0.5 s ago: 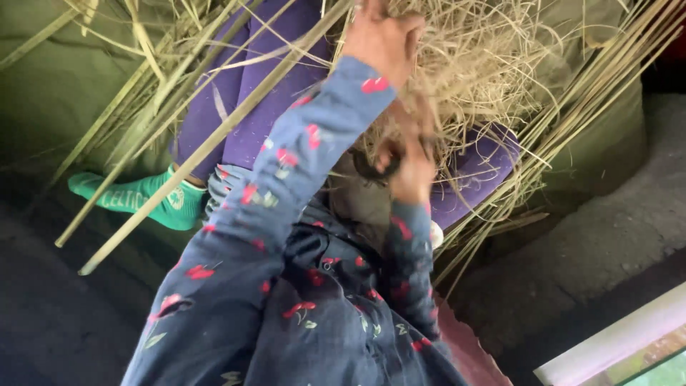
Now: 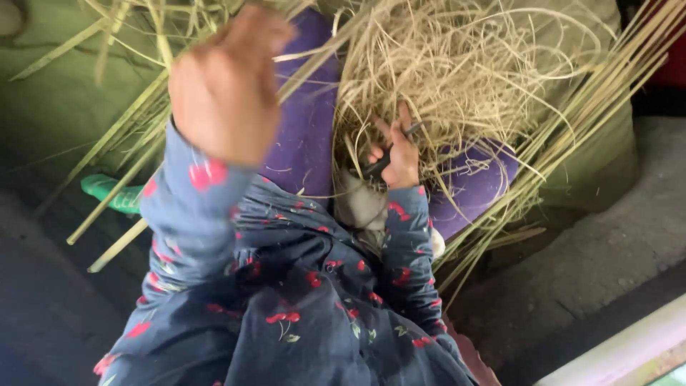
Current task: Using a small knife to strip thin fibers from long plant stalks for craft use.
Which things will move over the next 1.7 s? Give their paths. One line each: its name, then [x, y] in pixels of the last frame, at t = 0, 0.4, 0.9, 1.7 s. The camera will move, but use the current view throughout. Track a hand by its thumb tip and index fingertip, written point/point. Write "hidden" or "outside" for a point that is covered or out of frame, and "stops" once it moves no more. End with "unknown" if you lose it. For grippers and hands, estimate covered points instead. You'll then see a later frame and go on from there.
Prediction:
small curved dark knife: [390, 153] [401, 172] [402, 164] [402, 152]
long thick plant stalk: [295, 81] [295, 81] [295, 81] [278, 162]
thin pale fiber strip: [305, 54] [285, 71] [310, 67] [350, 112]
left hand: [258, 50]/[284, 37] [239, 95]/[240, 88] [282, 69]/[284, 49] [336, 123]/[337, 112]
right hand: [398, 123]/[404, 102] [408, 143]/[414, 123] [364, 93]/[381, 74] [413, 122]/[400, 106]

